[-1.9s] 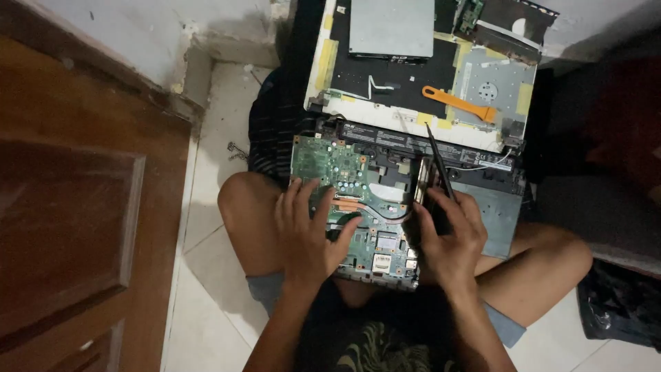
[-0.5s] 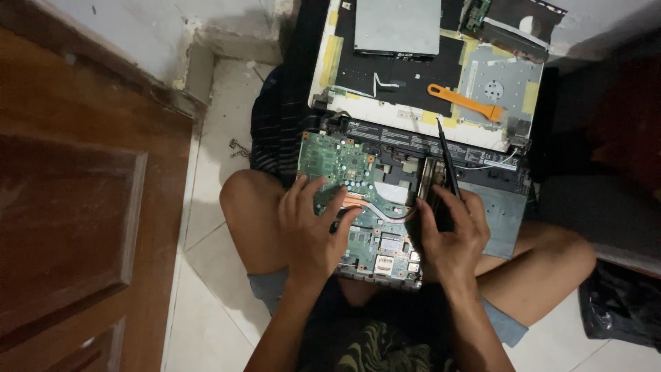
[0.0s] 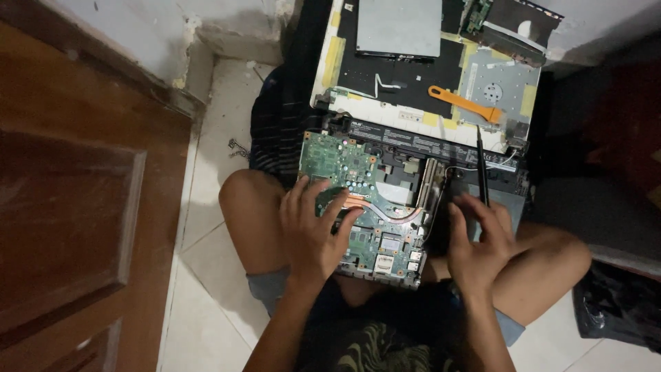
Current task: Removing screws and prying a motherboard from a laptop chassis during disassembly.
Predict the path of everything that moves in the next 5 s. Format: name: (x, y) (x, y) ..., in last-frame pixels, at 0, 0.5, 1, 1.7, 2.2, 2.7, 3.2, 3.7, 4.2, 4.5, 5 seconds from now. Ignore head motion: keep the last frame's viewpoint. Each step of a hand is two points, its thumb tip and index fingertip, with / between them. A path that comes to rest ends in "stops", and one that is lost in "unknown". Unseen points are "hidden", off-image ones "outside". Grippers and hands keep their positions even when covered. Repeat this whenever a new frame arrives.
black precision screwdriver: (482, 174) (458, 183) (451, 175) (457, 168) (475, 212) (446, 236) (445, 234) (446, 234) (452, 228) (453, 228) (448, 234)
left hand: (362, 211)/(347, 193) (361, 208)/(352, 199) (363, 209)/(356, 200) (362, 208)/(353, 199) (358, 210)/(352, 196) (347, 210)/(341, 189) (348, 205)/(341, 191) (344, 205)/(339, 195) (348, 204)/(328, 181) (349, 207)/(332, 184) (350, 207)/(331, 187)
right hand: (452, 205)/(462, 196) (431, 216)/(442, 205) (424, 207)/(436, 196) (422, 201)/(442, 188) (443, 244)/(458, 230) (418, 270)/(431, 256) (417, 266)/(430, 254) (417, 267)/(430, 253) (419, 265)/(435, 252) (420, 266)/(435, 253) (418, 271)/(431, 255)

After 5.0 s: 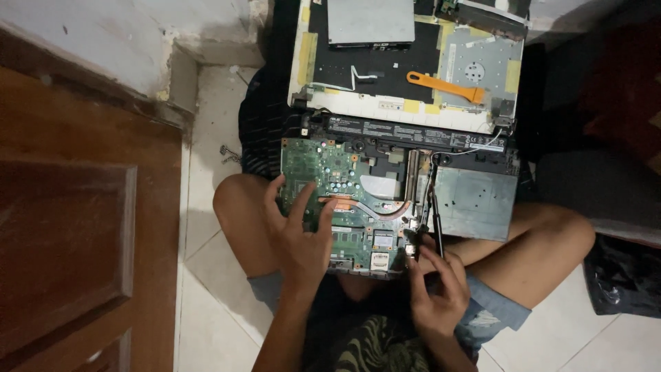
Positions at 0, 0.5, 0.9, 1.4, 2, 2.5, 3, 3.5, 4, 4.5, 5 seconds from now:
black precision screwdriver: (437, 224) (425, 204) (419, 202) (430, 197) (469, 191) (460, 215) (448, 252) (443, 259) stops
green motherboard with copper heat pipe: (348, 209) (349, 209) (347, 209) (348, 210) (348, 211) (348, 211) (335, 210) stops
left hand: (334, 205)/(313, 186) (338, 209)/(326, 195) (338, 208)/(329, 197) (341, 209)/(328, 197) (342, 207)/(330, 198) (340, 208)/(325, 195) (371, 249)/(368, 228) (368, 247)/(370, 241) (374, 263)/(376, 257) (375, 262)/(379, 249) (371, 258)/(376, 257)
right hand: (409, 264)/(420, 247) (403, 246)/(413, 226) (400, 242)/(409, 223) (450, 235)/(450, 204) (497, 217)/(495, 197) (470, 233)/(476, 214) (469, 273)/(474, 251) (467, 280)/(473, 262) (468, 279)/(476, 262) (464, 276)/(471, 254) (459, 276)/(467, 257)

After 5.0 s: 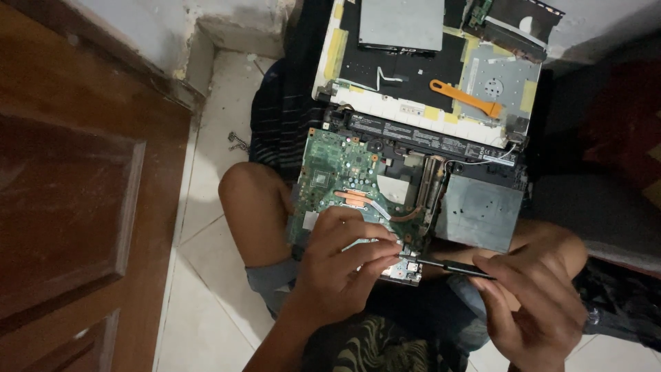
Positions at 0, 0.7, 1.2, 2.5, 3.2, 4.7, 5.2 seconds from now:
black precision screwdriver: (459, 268) (458, 269) (460, 269) (419, 224) (419, 223) (408, 205) (413, 204)
left hand: (391, 256)/(396, 254) (394, 263)/(395, 256) (390, 257)/(393, 244) (345, 216)/(357, 198) (337, 227)/(355, 195) (355, 211)/(363, 197) (354, 212)/(358, 196)
right hand: (471, 281)/(480, 263) (470, 281)/(478, 267) (469, 279)/(479, 261) (428, 243)/(429, 231) (428, 243)/(428, 230) (444, 233)/(432, 198) (445, 221)/(437, 198)

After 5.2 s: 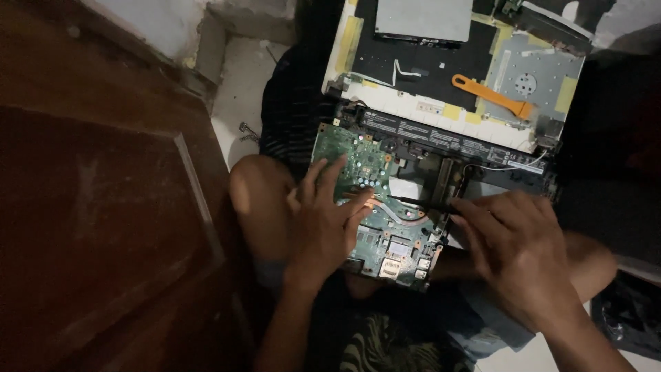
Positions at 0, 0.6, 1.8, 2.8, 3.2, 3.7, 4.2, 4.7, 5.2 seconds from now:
black precision screwdriver: (430, 206) (430, 207) (429, 209) (414, 204) (408, 200) (407, 201) (405, 199) (399, 203) (395, 198)
left hand: (367, 210)/(372, 193) (353, 215)/(375, 190) (365, 210)/(375, 194) (358, 215)/(375, 194) (357, 215)/(375, 195) (360, 216)/(375, 197) (362, 216)/(376, 199) (356, 219)/(376, 197) (358, 222)/(374, 202)
right hand: (463, 226)/(456, 200) (457, 224)/(452, 201) (457, 228)/(451, 204) (455, 235)/(436, 200) (438, 251)/(428, 197) (432, 262)/(422, 197) (444, 237)/(424, 194) (436, 238)/(412, 197) (420, 265)/(421, 199)

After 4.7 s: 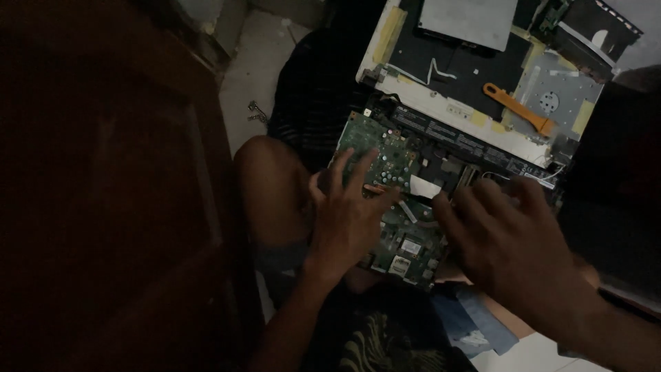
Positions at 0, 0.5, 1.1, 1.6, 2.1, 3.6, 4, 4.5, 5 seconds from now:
black precision screwdriver: (426, 200) (423, 194) (436, 194) (431, 196) (439, 201) (434, 198) (434, 197) (428, 197) (420, 195)
left hand: (373, 212)/(397, 192) (375, 215)/(395, 196) (386, 210)/(404, 190) (393, 210)/(404, 195) (391, 212)/(409, 192) (387, 209)/(402, 191) (386, 208)/(401, 192) (375, 203)/(377, 183) (373, 202)/(376, 186)
right hand: (458, 239)/(442, 196) (440, 264)/(451, 199) (456, 205)/(462, 208) (468, 214)/(457, 194) (450, 211)/(467, 208) (447, 209)/(471, 214) (443, 263)/(458, 206) (454, 216)/(462, 211) (439, 201)/(469, 214)

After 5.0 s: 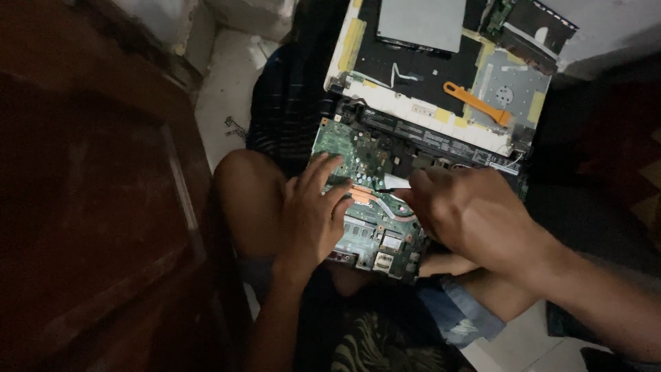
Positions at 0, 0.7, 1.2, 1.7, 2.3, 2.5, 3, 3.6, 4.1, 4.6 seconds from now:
black precision screwdriver: (389, 191) (394, 192) (396, 190) (395, 189) (394, 188) (402, 187) (399, 189) (394, 189) (401, 183) (394, 190)
left hand: (349, 204)/(350, 188) (350, 203)/(350, 189) (353, 200)/(351, 183) (351, 202)/(352, 185) (351, 200)/(353, 183) (356, 195)/(354, 180) stops
right hand: (407, 195)/(436, 204) (413, 205)/(420, 207) (408, 198)/(425, 204) (407, 196)/(426, 204) (415, 191)/(425, 196) (414, 197)/(427, 189) (412, 197)/(419, 198) (414, 195)/(414, 193) (414, 190)/(425, 185) (420, 203)/(420, 198)

